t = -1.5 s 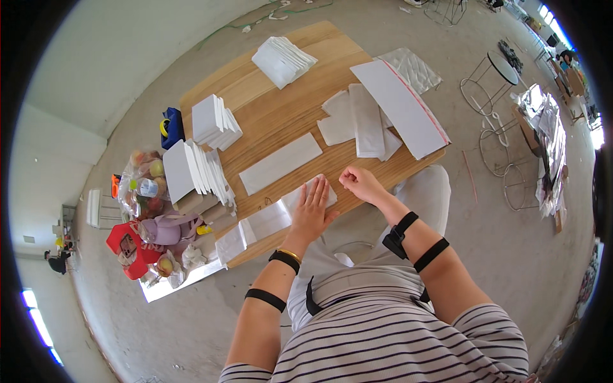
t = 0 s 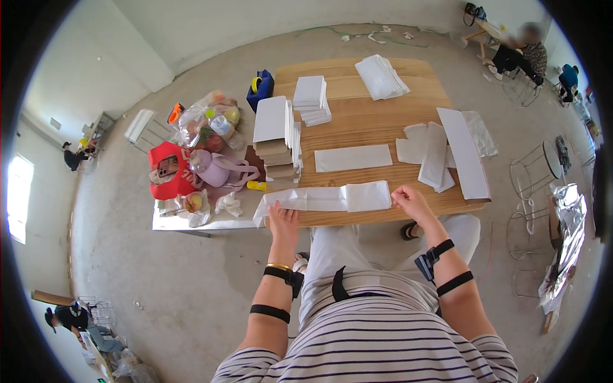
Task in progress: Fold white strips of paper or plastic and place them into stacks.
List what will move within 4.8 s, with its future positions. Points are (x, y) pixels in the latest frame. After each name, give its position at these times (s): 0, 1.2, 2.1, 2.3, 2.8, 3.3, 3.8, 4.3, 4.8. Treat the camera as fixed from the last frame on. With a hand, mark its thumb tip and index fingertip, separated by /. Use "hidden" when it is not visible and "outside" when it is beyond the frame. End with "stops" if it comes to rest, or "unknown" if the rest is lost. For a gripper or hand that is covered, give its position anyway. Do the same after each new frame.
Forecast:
white plastic strip: (328, 198) (361, 194) (366, 196) (365, 196) (370, 196) (376, 196) stops
left hand: (269, 203)/(277, 199) (377, 232)/(372, 203) (374, 236)/(379, 206) (373, 233)/(372, 200) (358, 222)/(350, 193) (360, 219)/(355, 179) (356, 216)/(353, 174) (380, 215)/(382, 174) (378, 212)/(373, 174)
right hand: (392, 194)/(394, 197) (376, 184)/(373, 171) (396, 209)/(400, 192) (400, 203)/(404, 199) (413, 196)/(412, 198) (414, 188)/(414, 196) (412, 194)/(415, 195) stops

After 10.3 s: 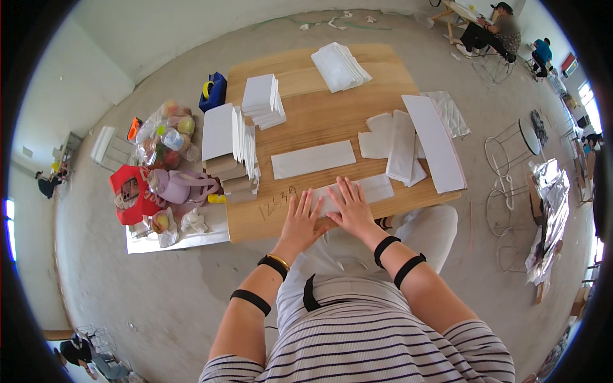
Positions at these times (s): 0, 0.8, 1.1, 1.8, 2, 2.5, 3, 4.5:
white plastic strip: (346, 194) (351, 194) (354, 192) (355, 192) (355, 192) (359, 191) (357, 191) (372, 196)
white plastic strip: (313, 159) (309, 160) (311, 161) (311, 164) (311, 166) (313, 167) (321, 166) (300, 187)
left hand: (327, 227)/(320, 198) (331, 182)/(321, 159) (334, 188)/(327, 163) (339, 186)/(331, 164) (337, 190)/(331, 168) (347, 191)/(341, 166) (343, 183)/(331, 161) (303, 188)/(301, 185)
right hand: (328, 212)/(329, 185) (365, 194)/(372, 179) (366, 195)/(371, 182) (363, 200)/(366, 188) (364, 200)/(367, 189) (362, 202)/(364, 192) (364, 202)/(365, 192) (310, 186)/(312, 182)

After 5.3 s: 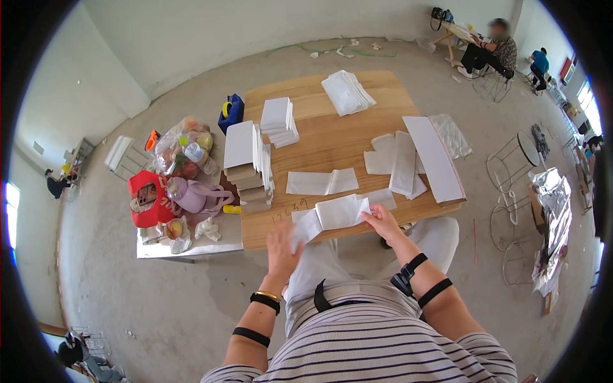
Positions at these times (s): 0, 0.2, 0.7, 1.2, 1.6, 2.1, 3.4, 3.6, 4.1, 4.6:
white plastic strip: (326, 215) (325, 215) (312, 218) (318, 218) (323, 214) (324, 216) (317, 218) (315, 218) (314, 219) (308, 220)
left hand: (296, 239)/(281, 221) (322, 246)/(313, 221) (304, 244)/(295, 222) (314, 242)/(303, 220) (349, 234)/(341, 207) (366, 230)/(359, 201) (332, 235)/(312, 207) (330, 236)/(309, 206) (362, 233)/(354, 200) (361, 232)/(365, 208)
right hand: (362, 215)/(367, 208) (365, 215)/(371, 211) (353, 212)/(357, 212) (356, 213)/(362, 215) (387, 203)/(395, 201) (385, 207)/(391, 204) (334, 221)/(329, 208) (335, 222)/(336, 206) (384, 210)/(393, 203) (376, 215)/(382, 210)

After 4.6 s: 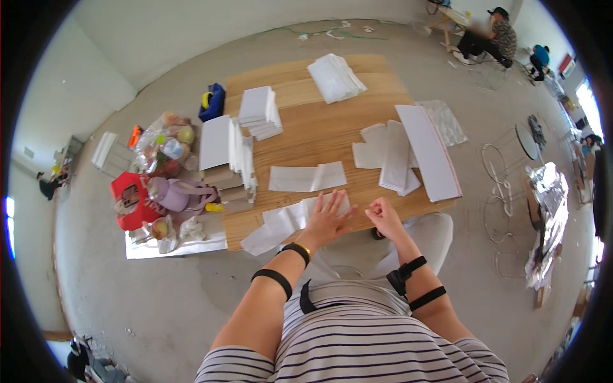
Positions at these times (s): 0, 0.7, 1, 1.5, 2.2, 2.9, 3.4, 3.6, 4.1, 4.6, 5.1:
white plastic strip: (295, 216) (296, 215) (303, 212) (317, 207) (334, 205) (337, 205) (332, 205) (331, 205) (328, 206) (323, 206) (319, 206)
left hand: (350, 229)/(354, 203) (253, 247)/(250, 252) (264, 236)/(263, 242) (294, 217)/(282, 203) (320, 233)/(310, 206) (320, 234)/(316, 209) (321, 235)/(317, 210) (320, 236)/(313, 209) (317, 235)/(294, 208) (305, 242)/(296, 211) (301, 250)/(300, 217)
right hand: (366, 211)/(373, 206) (364, 207)/(366, 208) (348, 214)/(352, 207) (341, 195)/(342, 195) (368, 187)/(366, 187) (375, 196)/(379, 185) (323, 231)/(320, 203) (321, 231)/(319, 204) (318, 231)/(316, 203) (316, 230)/(316, 204) unknown

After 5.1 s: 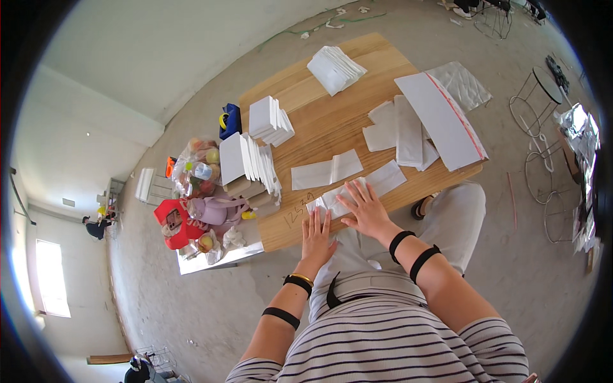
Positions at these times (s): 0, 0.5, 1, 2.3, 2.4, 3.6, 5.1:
left hand: (335, 243)/(327, 211) (332, 230)/(319, 209) (323, 218)/(316, 215) (342, 205)/(341, 207) (339, 208)/(338, 209) (352, 219)/(332, 186) (354, 213)/(339, 189)

